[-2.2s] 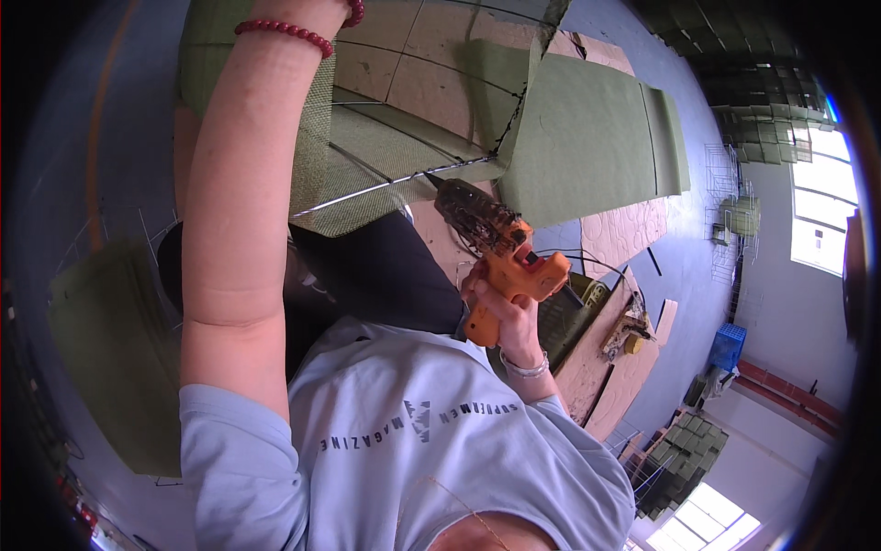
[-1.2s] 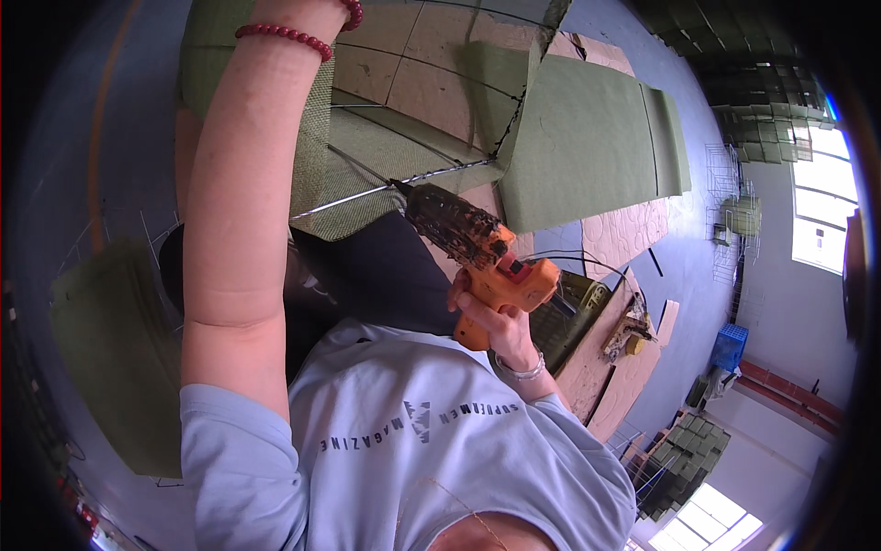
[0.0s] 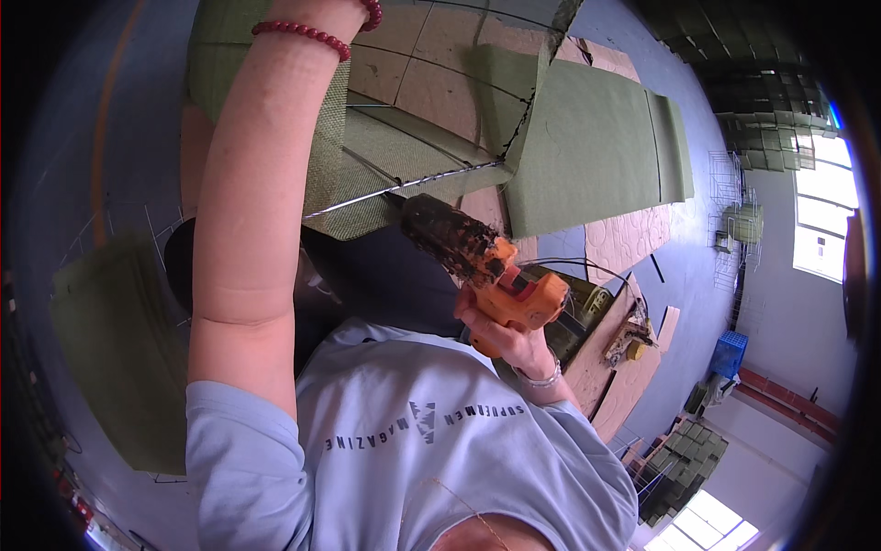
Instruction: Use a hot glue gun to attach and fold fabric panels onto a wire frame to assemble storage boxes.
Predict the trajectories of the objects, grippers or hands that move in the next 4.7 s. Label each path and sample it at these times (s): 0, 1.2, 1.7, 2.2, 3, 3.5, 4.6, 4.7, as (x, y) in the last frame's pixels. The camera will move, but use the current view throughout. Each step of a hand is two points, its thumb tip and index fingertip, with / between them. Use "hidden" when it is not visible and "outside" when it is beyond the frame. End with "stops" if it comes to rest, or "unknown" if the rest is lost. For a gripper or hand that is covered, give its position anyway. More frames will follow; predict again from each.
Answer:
orange hot glue gun: (491, 273) (494, 258) (513, 248) (509, 247) (589, 205) (636, 236) (600, 359) (607, 352)
green fabric-covered wire box: (392, 102) (383, 95) (386, 91) (351, 63) (311, 34) (183, 28) (203, 35) (203, 35)
right hand: (462, 318)/(463, 292) (463, 298)/(469, 276) (481, 279)/(490, 260) (477, 277)/(487, 256) (562, 222)/(560, 206) (629, 244)/(615, 226) (592, 294)/(596, 290) (601, 311)/(607, 304)

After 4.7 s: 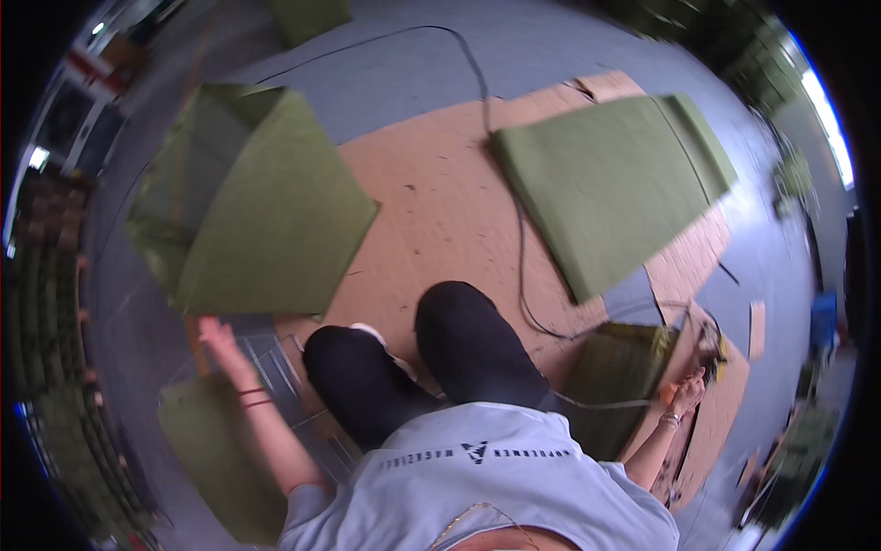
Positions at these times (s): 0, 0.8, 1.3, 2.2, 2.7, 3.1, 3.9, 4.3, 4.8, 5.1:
green fabric-covered wire box: (248, 207) (254, 197) (353, 165) (361, 155) stops
left hand: (182, 346)/(185, 319) (196, 312)/(203, 289) (221, 253)/(240, 224) (247, 285)/(261, 288) (242, 278)/(264, 281) (236, 261)/(257, 257) (232, 332)/(246, 273) (286, 361)/(263, 220) (338, 316)/(331, 174) (349, 279)/(353, 249)
right hand: (672, 344)/(678, 334) (342, 99)/(332, 110) (527, 174)/(501, 153) (560, 524)/(552, 532) (574, 528)/(561, 520) (565, 514)/(556, 515) (616, 266)/(618, 237) (330, 381)/(309, 307) (404, 370)/(373, 267) (398, 281)/(360, 254)

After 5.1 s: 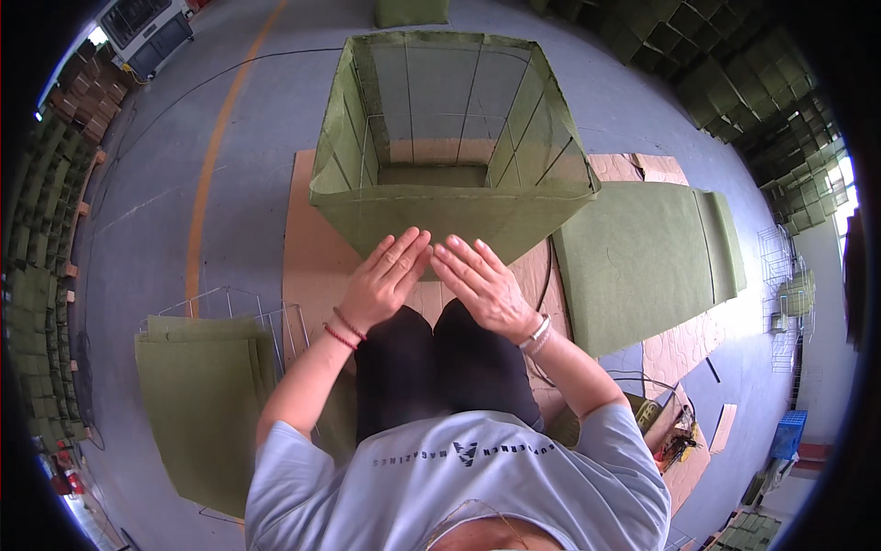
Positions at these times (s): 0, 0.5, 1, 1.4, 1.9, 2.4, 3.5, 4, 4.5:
green fabric-covered wire box: (447, 158) (447, 158) (449, 157) (453, 153) (449, 149) (445, 151) (427, 155) (421, 163) (419, 166)
left hand: (414, 273)/(429, 247) (417, 223)/(419, 188) (439, 239)/(424, 175) (481, 235)/(481, 194) (490, 213)/(473, 164) (443, 198)/(414, 196) (478, 227)/(464, 221) (471, 255)/(468, 236) (447, 282)/(434, 285)
right hand: (460, 290)/(438, 255) (455, 229)/(440, 192) (437, 206)/(444, 183) (508, 228)/(512, 193) (487, 210)/(492, 177) (458, 204)/(455, 200) (510, 246)/(516, 236) (506, 231)/(507, 210) (459, 277)/(467, 260)

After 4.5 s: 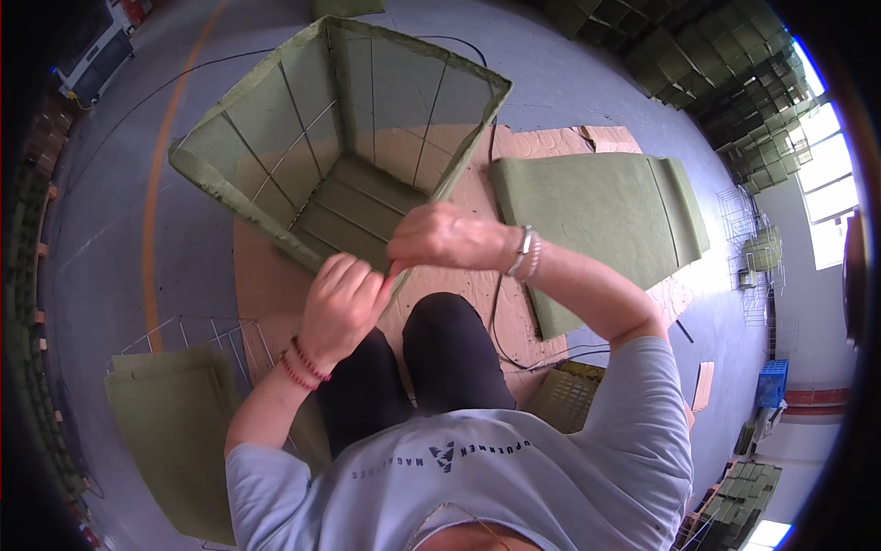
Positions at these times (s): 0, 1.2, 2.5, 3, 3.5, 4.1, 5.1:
green fabric-covered wire box: (351, 158) (347, 161) (364, 157) (360, 179) (358, 176) (359, 155) (361, 147)
left hand: (388, 279)/(375, 285) (317, 254)/(305, 244) (377, 216)/(366, 220) (341, 242)/(340, 221) (328, 219)/(323, 217) (334, 234)/(317, 249) (394, 225)/(386, 207)
right hand: (401, 273)/(408, 253) (362, 201)/(393, 201) (400, 207)/(403, 197) (377, 235)/(369, 210) (351, 206)/(362, 204) (342, 230)/(359, 229) (432, 183)/(445, 172)

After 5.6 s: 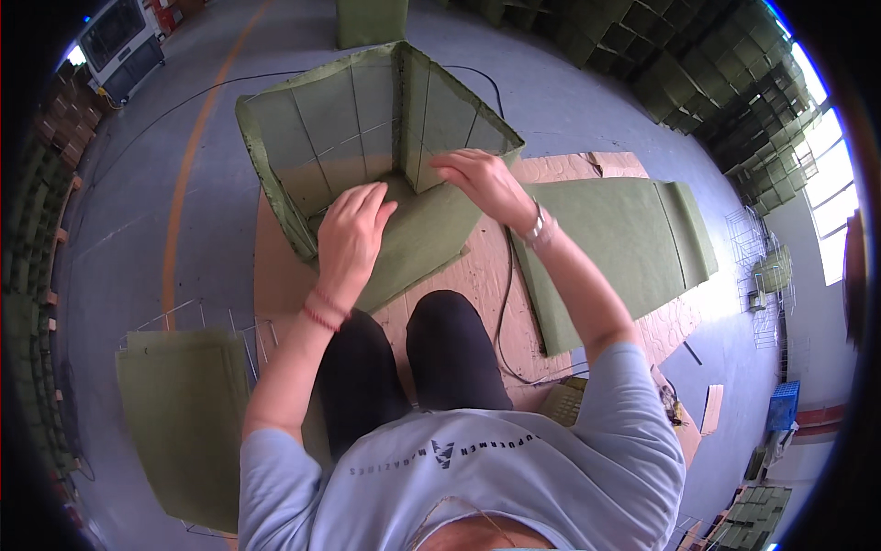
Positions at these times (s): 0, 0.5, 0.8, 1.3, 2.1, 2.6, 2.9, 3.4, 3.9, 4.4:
green fabric-covered wire box: (374, 172) (368, 164) (374, 158) (371, 161) (372, 147) (394, 143) (399, 149) (401, 153) (397, 153) (390, 157)
left hand: (396, 208)/(386, 195) (404, 213)/(385, 225) (411, 212)/(392, 228) (419, 214)/(397, 227) (476, 224)/(469, 195) (396, 182)/(395, 177) (443, 197)/(441, 191) (392, 200)/(396, 184) (413, 197)/(409, 191) (364, 197)/(361, 189)
right hand: (436, 185)/(443, 178) (461, 111)/(472, 119) (478, 112)/(494, 117) (480, 105)/(495, 103) (494, 150)/(491, 137) (461, 202)/(460, 200) (474, 199)/(480, 192) (451, 197)/(458, 197) (436, 197)/(442, 195) (442, 200)/(460, 199)

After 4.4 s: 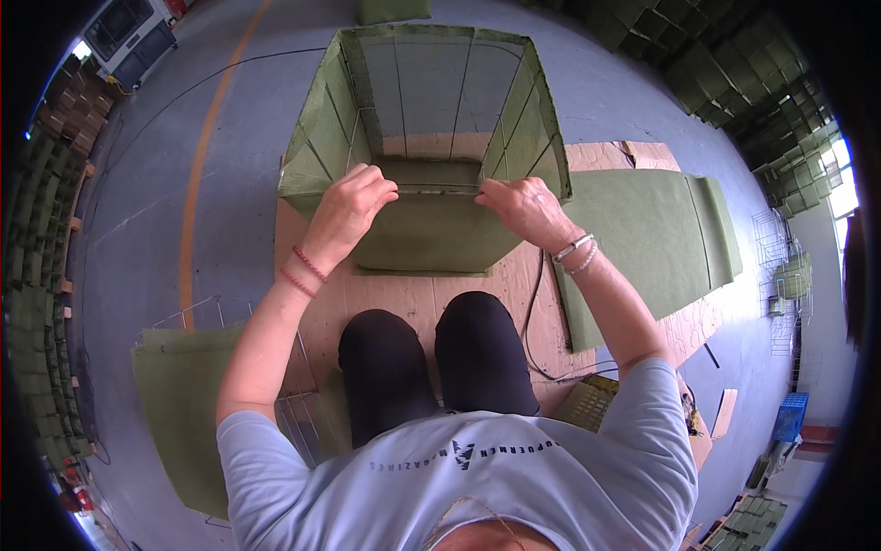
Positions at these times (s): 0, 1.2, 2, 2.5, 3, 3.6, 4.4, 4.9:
left hand: (395, 196)/(392, 186) (497, 206)/(490, 184) (429, 214)/(423, 207) (408, 214)/(402, 208) (409, 215)/(403, 214) (414, 220)/(403, 213) (412, 219)/(397, 221) (327, 47)/(321, 50)
right hand: (480, 199)/(499, 198) (574, 181)/(585, 197) (494, 210)/(499, 204) (450, 211)/(463, 204) (495, 206)/(524, 206) (516, 186)/(525, 174) (550, 129)/(566, 137) (567, 167)/(569, 177)

